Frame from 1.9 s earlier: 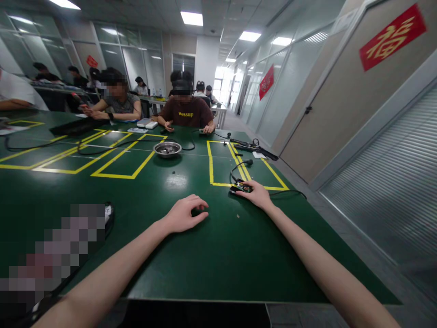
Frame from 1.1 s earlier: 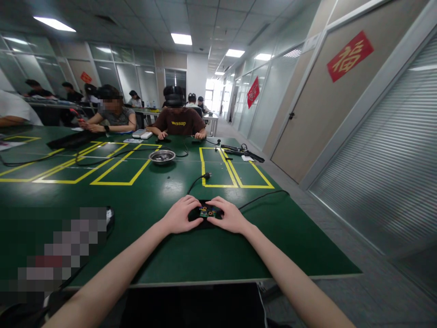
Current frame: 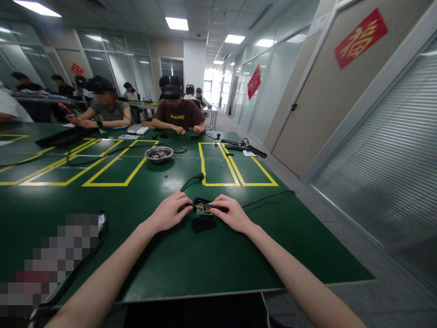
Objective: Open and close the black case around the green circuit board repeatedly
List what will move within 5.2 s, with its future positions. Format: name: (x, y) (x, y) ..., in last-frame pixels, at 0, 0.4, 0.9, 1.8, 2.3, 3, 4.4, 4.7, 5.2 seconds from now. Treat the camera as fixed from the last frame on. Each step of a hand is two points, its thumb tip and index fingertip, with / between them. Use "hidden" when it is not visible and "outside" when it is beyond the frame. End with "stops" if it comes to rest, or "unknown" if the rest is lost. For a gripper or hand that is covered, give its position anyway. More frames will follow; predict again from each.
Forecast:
green circuit board with power cord: (203, 209) (203, 222) (203, 221) (203, 218) (203, 218) hidden hidden hidden hidden
black case lid: (202, 200) (202, 200) (202, 200) (203, 203) (204, 204) (204, 213) (208, 214) (205, 214) (206, 219)
left hand: (192, 209)/(193, 209) (190, 224)/(187, 229) (188, 222)/(188, 224) (194, 206)/(194, 206) (194, 208)/(192, 208) (197, 215)/(190, 219) (208, 220)/(196, 221) (208, 221)/(204, 217) (206, 234)/(208, 217)
right hand: (210, 211)/(207, 208) (216, 219)/(214, 221) (215, 219)/(214, 223) (212, 206)/(213, 209) (214, 206)/(214, 208) (212, 217)/(213, 212) (206, 224)/(206, 216) (209, 218)/(205, 216) (212, 218)/(214, 218)

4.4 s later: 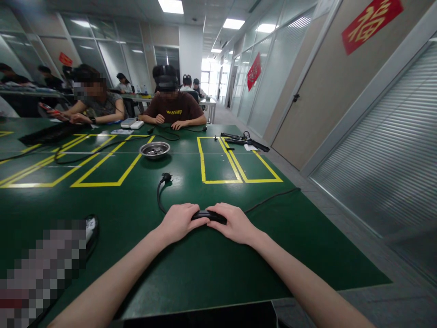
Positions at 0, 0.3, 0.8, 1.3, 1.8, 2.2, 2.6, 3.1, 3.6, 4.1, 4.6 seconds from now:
black case lid: (209, 215) (206, 215) (207, 220) (205, 219) (249, 166) (255, 158) (254, 167) (253, 164) (255, 161) (259, 160) (214, 186)
black case base: (209, 220) (206, 219) (207, 226) (204, 226) (248, 169) (254, 160) (253, 169) (252, 166) (254, 167) (211, 202) (211, 202)
left hand: (209, 219)/(196, 220) (209, 221)/(204, 216) (207, 234)/(209, 216) (206, 231)/(208, 211) (204, 215)/(208, 210) (206, 218)/(210, 214) (206, 220)/(210, 217) (206, 221)/(210, 220) (206, 223)/(210, 221) (207, 223)/(209, 224) (207, 223)/(208, 225)
right hand: (207, 224)/(206, 216) (210, 218)/(205, 215) (213, 217)/(216, 217) (209, 229)/(209, 226) (253, 163)/(250, 167) (254, 161)/(258, 161) (251, 169)/(253, 168) (255, 169)/(256, 164) (260, 166)/(262, 165) (256, 168)/(263, 162) (259, 169)/(261, 164)

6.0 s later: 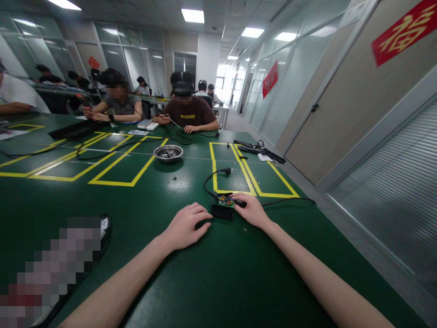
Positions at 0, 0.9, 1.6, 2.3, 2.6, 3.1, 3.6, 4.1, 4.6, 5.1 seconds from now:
green circuit board with power cord: (226, 201) (225, 201) (224, 201) (225, 200) (224, 201) (221, 204) (224, 211) (224, 209) (223, 211) (222, 212)
left hand: (209, 224)/(213, 221) (209, 227)/(217, 219) (206, 225)/(214, 218) (204, 209)/(210, 202) (208, 199)/(217, 193) (208, 202)/(211, 202) (215, 220)/(215, 209) (209, 209)/(212, 209) (208, 210)/(212, 211) (209, 210)/(209, 214)
right hand: (234, 204)/(228, 200) (232, 204)/(224, 200) (231, 204)/(223, 200) (231, 204)/(226, 201) (229, 204)/(225, 202) (236, 207)/(231, 206) (231, 211)/(226, 205) (235, 210)/(232, 211) (233, 211)/(230, 213) (232, 220)/(233, 220)

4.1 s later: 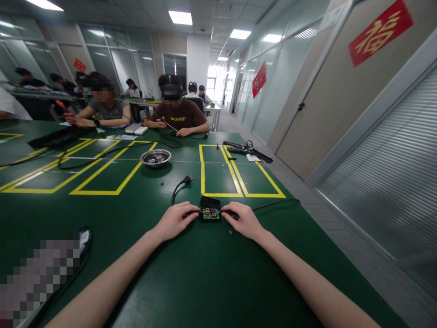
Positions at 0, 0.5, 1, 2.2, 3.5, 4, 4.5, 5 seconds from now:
black case lid: (210, 202) (210, 202) (210, 202) (210, 205) (212, 209) (213, 215) stops
left hand: (197, 214)/(201, 214) (196, 215)/(200, 215) (197, 215)/(198, 219) (198, 211)/(203, 208) (200, 209)/(201, 207) (204, 218)/(204, 212) (205, 226)/(207, 213) (212, 226)/(217, 209)
right hand: (223, 213)/(220, 214) (221, 215)/(219, 217) (221, 224)/(222, 223) (219, 209)/(213, 208) (223, 212)/(221, 206) (225, 218)/(218, 218) (219, 226)/(215, 215) (213, 225)/(207, 217)

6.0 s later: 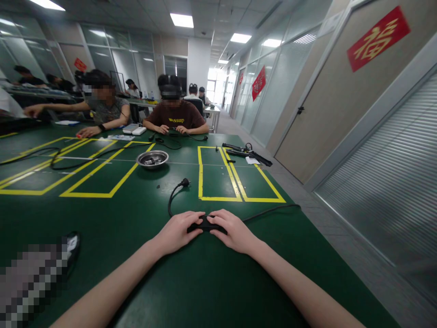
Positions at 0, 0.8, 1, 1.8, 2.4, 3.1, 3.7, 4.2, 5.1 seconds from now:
green circuit board with power cord: hidden hidden hidden (272, 188) (269, 183) (250, 191) (232, 198) (205, 235) (201, 225)
black case lid: (206, 222) (273, 166) (267, 178) (269, 181) (268, 181) (247, 187) (225, 193) (199, 224) (196, 211)
black case base: (206, 229) (273, 168) (268, 181) (267, 188) (267, 189) (246, 195) (226, 202) (207, 249) (206, 244)
left hand: (201, 231)/(207, 224) (197, 221)/(205, 217) (198, 221)/(205, 218) (198, 223)/(205, 221) (198, 223)/(205, 222) (198, 223)/(204, 223) (196, 219)/(202, 216) (200, 247)/(198, 235) (198, 251)/(199, 225)
right hand: (212, 232)/(206, 224) (272, 171)/(275, 169) (266, 183)/(268, 179) (274, 182)/(271, 182) (270, 184)/(273, 183) unknown

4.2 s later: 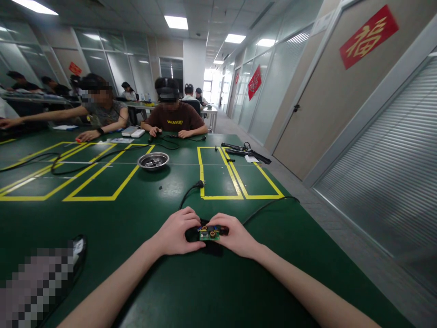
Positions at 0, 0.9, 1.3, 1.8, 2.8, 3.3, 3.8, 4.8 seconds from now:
green circuit board with power cord: (209, 233) (204, 224) (205, 220) (205, 233) (205, 236) stops
black case lid: (203, 222) (200, 210) (200, 210) (200, 210) (200, 210) (198, 210) (204, 210) (208, 227)
black case base: (211, 247) (210, 243) (205, 237) (207, 241) stops
left hand: (205, 246)/(202, 234) (202, 250)/(202, 224) (203, 251)/(200, 233) (193, 238)/(192, 236) (193, 240)/(190, 239) (190, 213)/(187, 217) (198, 215)/(193, 209) (200, 226)/(200, 221)
right hand: (212, 236)/(206, 231) (214, 223)/(212, 223) (213, 220)/(213, 219) (222, 228)/(217, 227) (222, 235)/(231, 241) (222, 217)/(226, 226) (220, 215)/(213, 204) (213, 227)/(204, 224)

